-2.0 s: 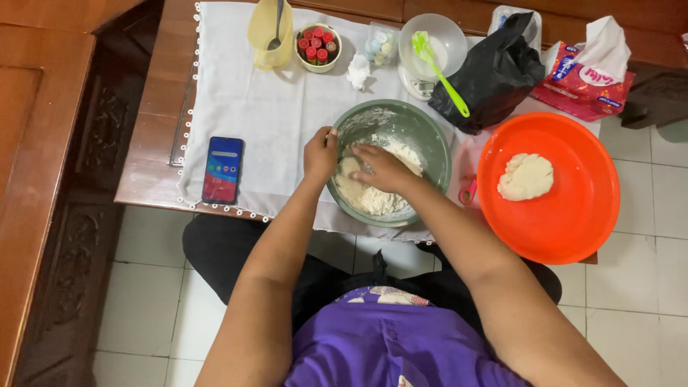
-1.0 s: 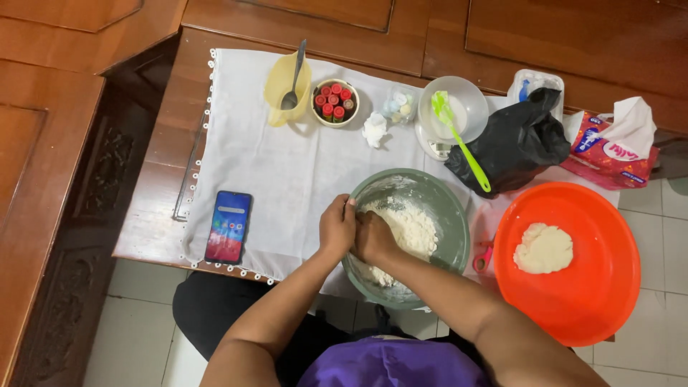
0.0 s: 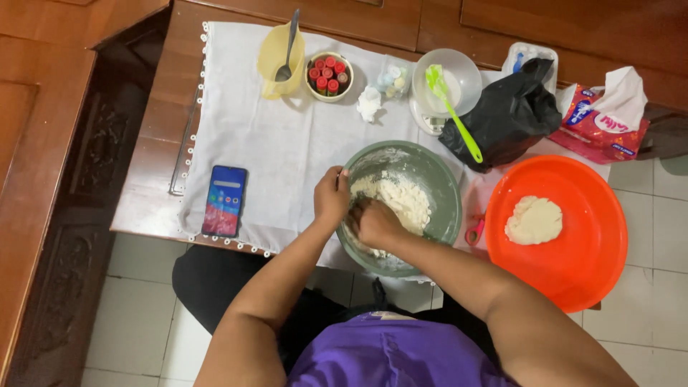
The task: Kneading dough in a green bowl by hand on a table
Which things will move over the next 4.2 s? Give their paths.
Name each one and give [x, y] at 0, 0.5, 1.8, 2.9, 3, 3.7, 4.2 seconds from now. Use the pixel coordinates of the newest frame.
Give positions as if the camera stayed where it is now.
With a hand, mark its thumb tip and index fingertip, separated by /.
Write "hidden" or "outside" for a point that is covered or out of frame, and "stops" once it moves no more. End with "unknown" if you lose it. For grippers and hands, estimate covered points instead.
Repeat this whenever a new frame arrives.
left hand: [344, 172]/[346, 172] [347, 177]/[346, 176] [344, 167]/[345, 167] [345, 198]/[344, 211] [354, 217]/[353, 229] [336, 194]/[337, 193] [343, 192]/[342, 193]
right hand: [346, 223]/[355, 219] [341, 213]/[355, 214] [357, 208]/[363, 200] [368, 205]/[376, 209] [377, 201]/[385, 202] [352, 235]/[359, 229] [343, 229]/[359, 230]

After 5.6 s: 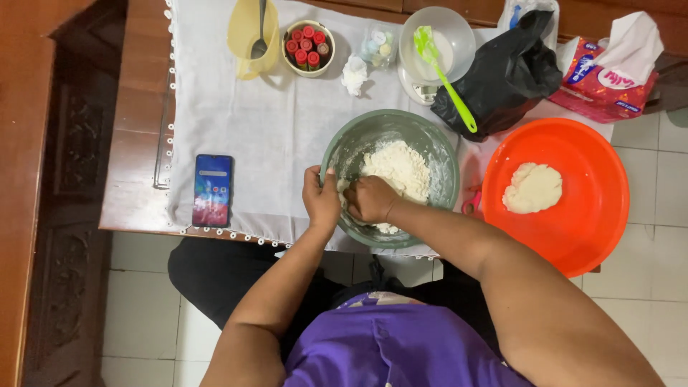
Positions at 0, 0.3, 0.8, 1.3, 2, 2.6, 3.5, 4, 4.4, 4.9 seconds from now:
left hand: [329, 171]/[328, 173] [321, 185]/[319, 190] [323, 165]/[322, 170] [323, 168]/[320, 172] [326, 166]/[325, 172] [322, 168]/[322, 175] [326, 171]/[322, 174] [325, 142]/[323, 148] [327, 149]/[322, 152] [326, 143]/[323, 146]
right hand: [348, 208]/[355, 201] [359, 165]/[367, 156] [334, 205]/[338, 197] [325, 195]/[337, 196] [343, 216]/[346, 210] [353, 152]/[355, 156] [331, 192]/[330, 192] [345, 212]/[353, 207] [337, 206]/[341, 202] [349, 190]/[356, 169]

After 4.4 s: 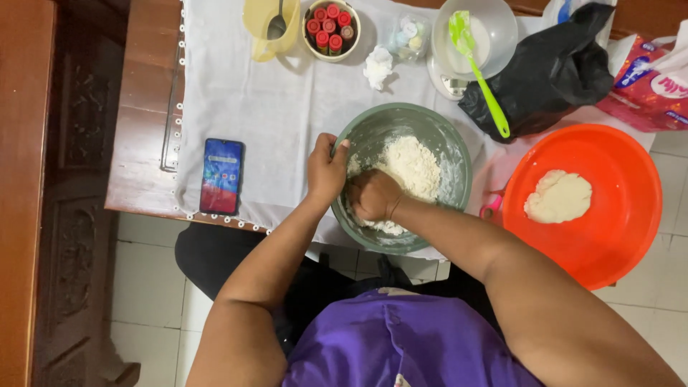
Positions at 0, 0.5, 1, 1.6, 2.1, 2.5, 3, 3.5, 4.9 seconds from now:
green mixing bowl: [400, 178] [403, 173] [403, 174] [405, 170] [404, 174] [406, 175] [409, 167] [405, 168] [403, 167]
left hand: [345, 144]/[339, 146] [344, 138]/[340, 140] [345, 144]/[341, 146] [344, 139]/[339, 142] [345, 143]/[340, 145] [339, 162]/[334, 151] [347, 141]/[347, 135] [342, 141]/[343, 134] [337, 140]/[339, 132]
right hand: [350, 203]/[354, 199] [364, 189]/[372, 165] [342, 192]/[348, 189] [363, 195]/[367, 190] [350, 207]/[355, 199] [363, 174]/[370, 167] [345, 183]/[348, 181] [353, 161]/[351, 171] [365, 168]/[362, 163]

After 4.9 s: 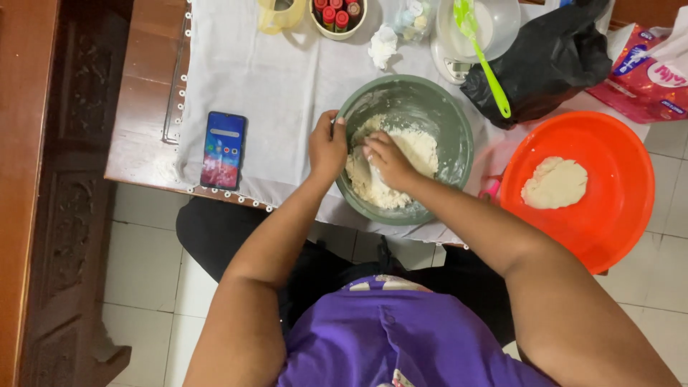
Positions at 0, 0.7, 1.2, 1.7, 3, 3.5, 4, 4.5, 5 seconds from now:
crumbly floury dough: [389, 170] [390, 167] [399, 160] [395, 166] [403, 160] [401, 166] [406, 162] [400, 166] [385, 182]
left hand: [340, 120]/[342, 113] [339, 122]/[340, 116] [343, 122]/[342, 115] [339, 125]/[337, 113] [348, 122]/[347, 108] [348, 122]/[346, 108] [349, 120]/[348, 106] [344, 164]/[334, 154] [350, 121]/[353, 112]
right hand: [366, 150]/[363, 146] [344, 145]/[342, 146] [346, 177]/[360, 178] [345, 168]/[356, 167] [349, 168]/[349, 164] [352, 155]/[355, 162] [363, 187]/[373, 185] [349, 173]/[364, 172] [366, 161]/[372, 147]

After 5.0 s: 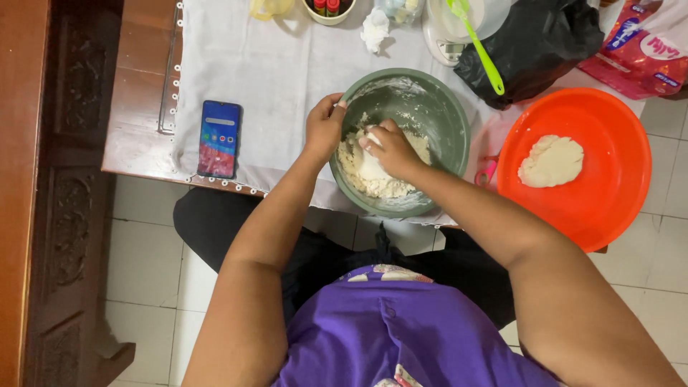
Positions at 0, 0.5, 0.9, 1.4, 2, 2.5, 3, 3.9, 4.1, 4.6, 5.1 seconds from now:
right hand: [361, 142]/[367, 129] [339, 147]/[345, 138] [352, 125]/[360, 121] [381, 121]/[389, 112] [359, 167]/[369, 168] [355, 148]/[368, 151] [361, 184]/[367, 163] [347, 156]/[350, 134] [346, 139]/[349, 136] [349, 134]/[361, 138] [342, 170]/[354, 152]

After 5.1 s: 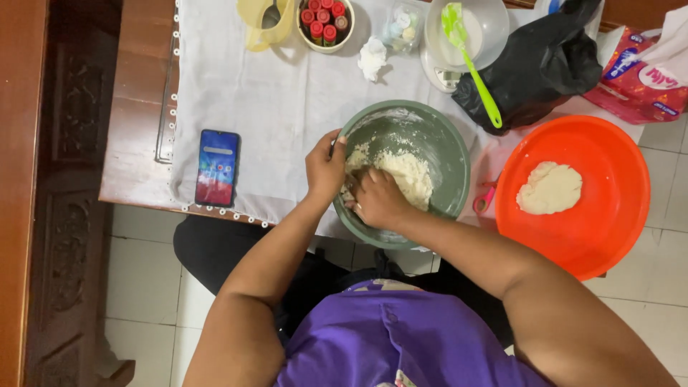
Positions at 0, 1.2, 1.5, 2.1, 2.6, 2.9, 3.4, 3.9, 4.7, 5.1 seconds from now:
left hand: [341, 141]/[342, 131] [342, 148]/[343, 138] [341, 155]/[339, 142] [338, 149]/[336, 137] [335, 157]/[330, 148] [334, 156]/[335, 155] stops
right hand: [342, 202]/[354, 183] [336, 180]/[342, 171] [343, 174]/[344, 169] [354, 204]/[362, 202] [339, 187]/[351, 188] [364, 179]/[370, 170] [339, 187]/[342, 176] [353, 179]/[367, 173] [343, 197]/[352, 194] [361, 183]/[369, 165]

